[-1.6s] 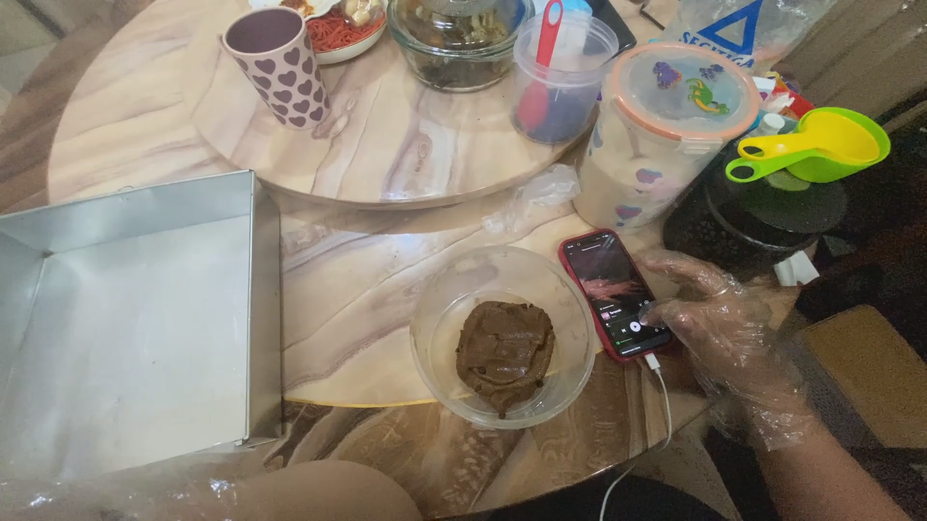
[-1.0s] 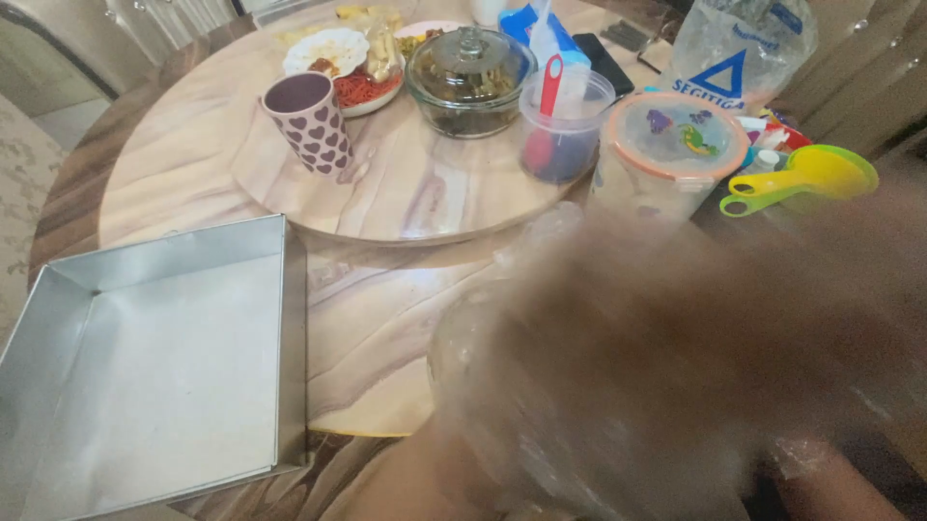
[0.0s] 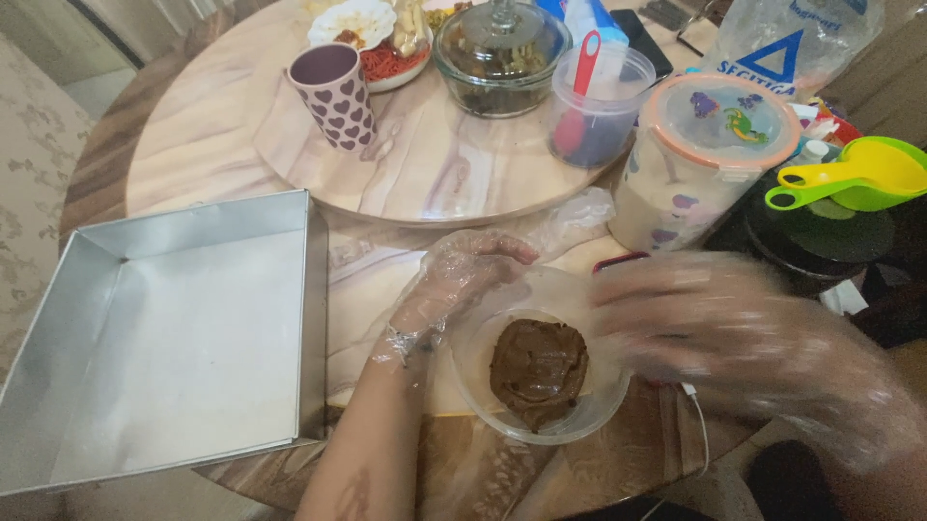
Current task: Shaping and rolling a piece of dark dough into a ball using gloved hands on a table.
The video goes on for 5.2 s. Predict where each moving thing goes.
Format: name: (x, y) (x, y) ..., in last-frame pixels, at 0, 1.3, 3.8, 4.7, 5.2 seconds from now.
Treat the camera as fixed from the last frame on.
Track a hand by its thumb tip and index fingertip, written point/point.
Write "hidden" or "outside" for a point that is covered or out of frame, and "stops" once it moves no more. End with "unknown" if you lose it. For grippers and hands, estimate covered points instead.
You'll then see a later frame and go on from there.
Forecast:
dark brown dough: (537, 369) (543, 343) (562, 146) (622, 237) (578, 142)
left hand: (513, 273)/(531, 257) (527, 262)/(546, 247) (448, 144)/(526, 106) (469, 233)/(503, 149) (455, 160)/(511, 116)
right hand: (632, 345)/(598, 324) (576, 334)/(549, 325) (691, 81)/(662, 62) (561, 207)/(553, 220) (563, 129)/(558, 100)

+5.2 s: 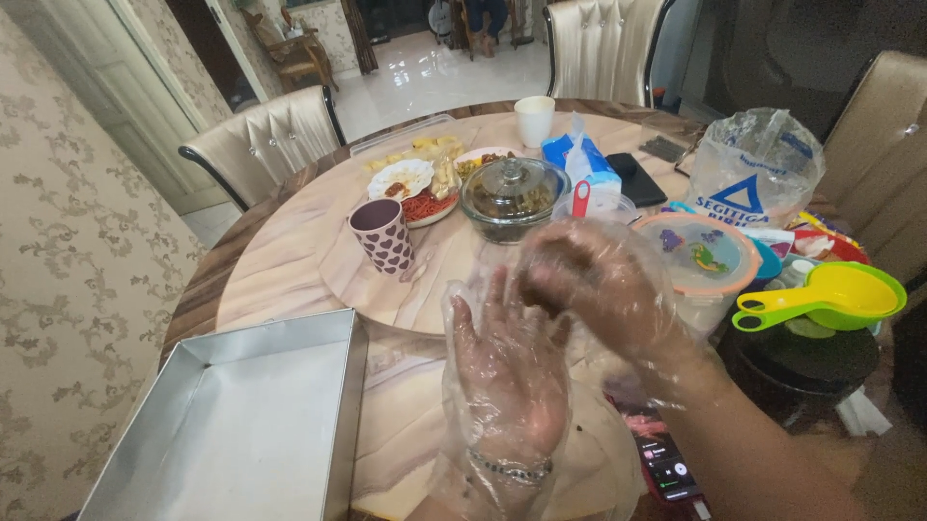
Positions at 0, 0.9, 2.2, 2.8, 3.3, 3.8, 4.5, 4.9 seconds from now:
dark brown dough: (546, 282) (516, 310) (533, 342) (539, 299) (519, 315) (541, 351) (559, 355) (554, 326)
left hand: (454, 296)/(501, 260) (477, 257)/(516, 254) (465, 284)/(527, 265) (452, 277)/(504, 245) (462, 268)/(511, 262) (522, 297)/(546, 310) (524, 280)/(548, 280) (497, 289)/(537, 264)
right hand: (531, 275)/(530, 251) (565, 316)/(512, 244) (495, 351)/(483, 321) (538, 252)/(533, 278) (536, 317)/(501, 268) (493, 359)/(507, 339) (512, 334)/(525, 344) (561, 267)/(553, 303)

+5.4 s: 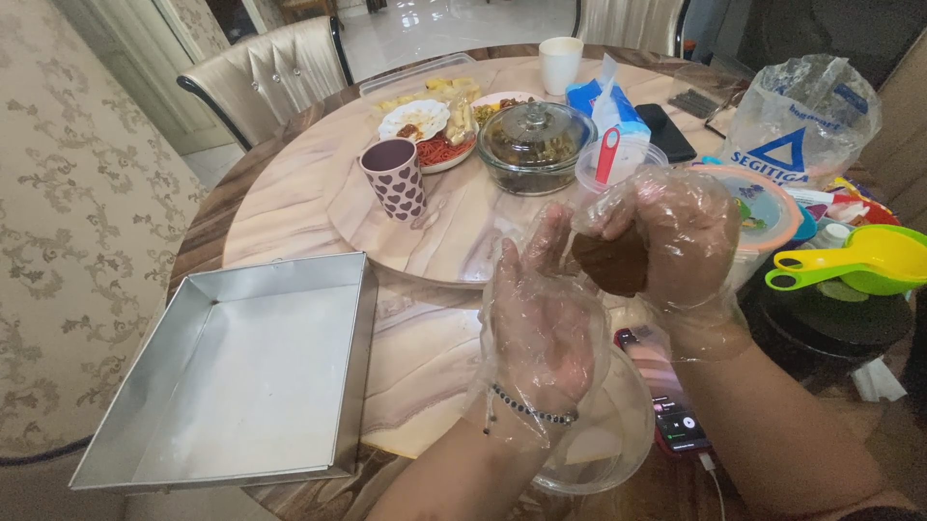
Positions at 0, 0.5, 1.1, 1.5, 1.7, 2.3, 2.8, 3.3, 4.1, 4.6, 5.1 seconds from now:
dark brown dough: (611, 260) (612, 262) (618, 260) (564, 285) (545, 289) (567, 297) (550, 250) (567, 307) (598, 238) (567, 313) (569, 281)
left hand: (512, 244)/(560, 210) (507, 246)/(556, 209) (496, 246)/(544, 208) (493, 241)/(555, 230) (503, 229)/(544, 215) (521, 245)/(541, 237) (480, 232)/(523, 201) (533, 242)/(563, 214) (521, 227)/(577, 205) (538, 243)/(566, 213) (531, 241)/(566, 215)
right hand: (636, 178)/(615, 235) (636, 186)/(612, 243) (652, 187)/(626, 237) (531, 281)/(513, 280) (578, 320)/(528, 259) (529, 280)/(537, 284) (580, 202)/(556, 208) (530, 309)/(519, 294) (627, 171)/(607, 180) (532, 311)/(512, 295) (563, 237)/(552, 255)

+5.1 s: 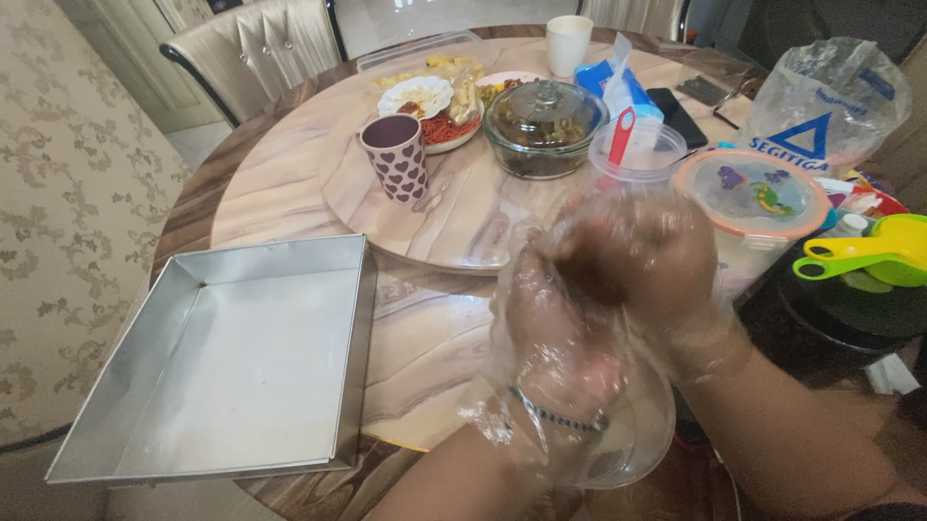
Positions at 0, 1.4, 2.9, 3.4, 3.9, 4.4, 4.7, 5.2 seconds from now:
dark brown dough: (591, 271) (618, 215) (606, 299) (617, 319) (622, 319) (606, 300) (633, 210) (582, 289)
left hand: (550, 228)/(587, 201) (505, 214)/(571, 182) (557, 233)/(584, 210) (592, 278)/(577, 227) (551, 243)/(601, 208) (550, 230)/(600, 202) (516, 210)/(574, 178) (553, 247)/(571, 221)
right hand: (591, 222)/(574, 242) (632, 158)/(598, 175) (619, 292)/(545, 263) (575, 309)/(561, 310) (579, 311)/(562, 309) (590, 274)/(575, 284) (656, 145)/(630, 167) (548, 300)/(524, 277)

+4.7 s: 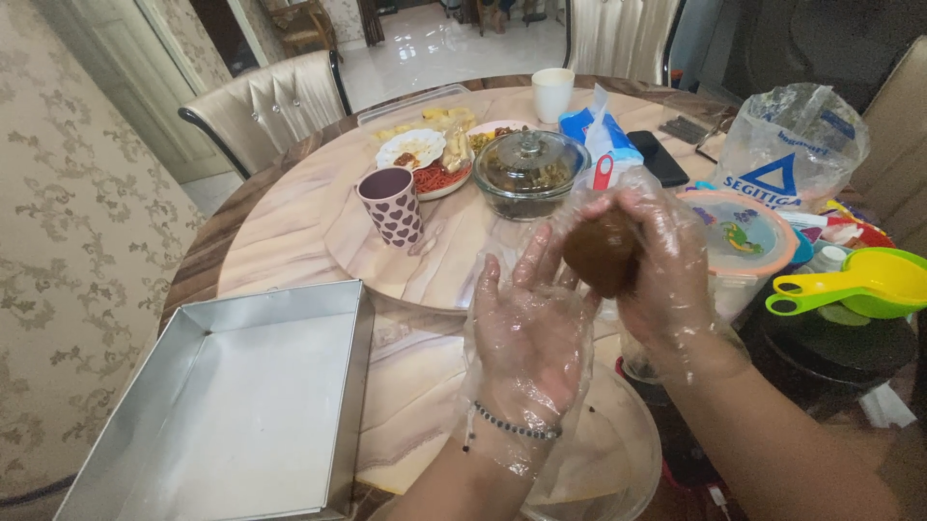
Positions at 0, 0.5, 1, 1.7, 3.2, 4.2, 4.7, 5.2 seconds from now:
dark brown dough: (603, 253) (558, 331) (556, 321) (556, 330) (539, 275) (550, 273) (532, 254) (556, 241)
left hand: (495, 256)/(550, 224) (534, 289)/(550, 264) (532, 292)/(555, 256) (546, 247)/(555, 251) (476, 251)/(524, 241) (505, 241)/(532, 228) (463, 231)/(523, 205) (398, 258)/(431, 175)
right hand: (619, 194)/(597, 214) (517, 345)/(496, 323) (540, 277)/(541, 298) (518, 335)/(498, 309) (830, 179)/(839, 98) (605, 327)/(541, 235) (600, 318)/(550, 251) (569, 232)/(534, 185)

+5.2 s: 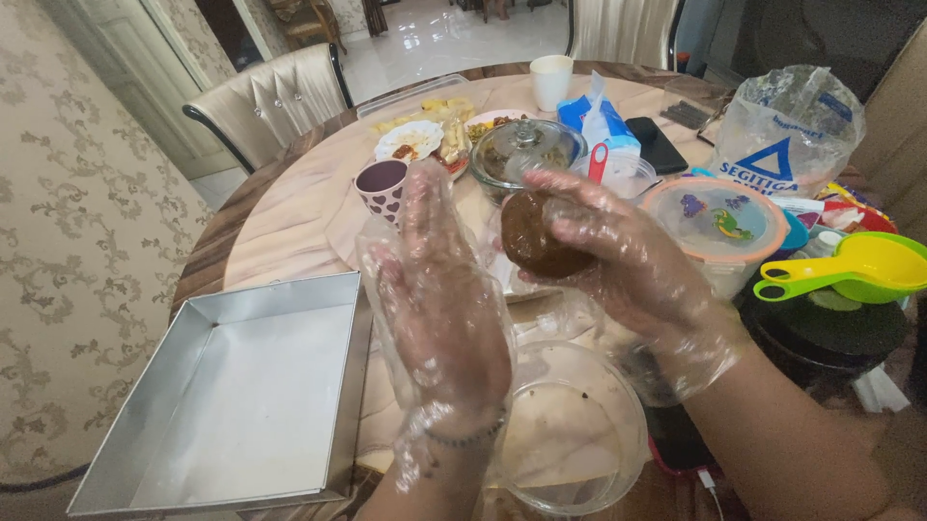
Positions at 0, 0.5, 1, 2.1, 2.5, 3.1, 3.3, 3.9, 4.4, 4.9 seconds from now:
dark brown dough: (545, 234) (547, 310) (572, 350) (559, 342) (562, 305) (569, 294) (579, 301) (560, 306) (521, 297) (493, 292)
left hand: (385, 253)/(419, 171) (499, 242)/(540, 239) (498, 271)/(560, 247) (511, 270)/(551, 243) (502, 261)/(546, 234) (502, 242)/(563, 228) (515, 242)/(577, 235) (495, 243)/(545, 254) (463, 249)/(513, 248) (428, 247)/(481, 245)
right hand: (556, 225)/(524, 179) (524, 327)/(492, 297) (525, 336)/(504, 324) (513, 350)/(502, 336) (545, 273)/(551, 258) (630, 211)/(575, 202) (667, 206)/(594, 190) (624, 236)/(560, 224) (593, 286)/(550, 199) (567, 336)/(508, 278)

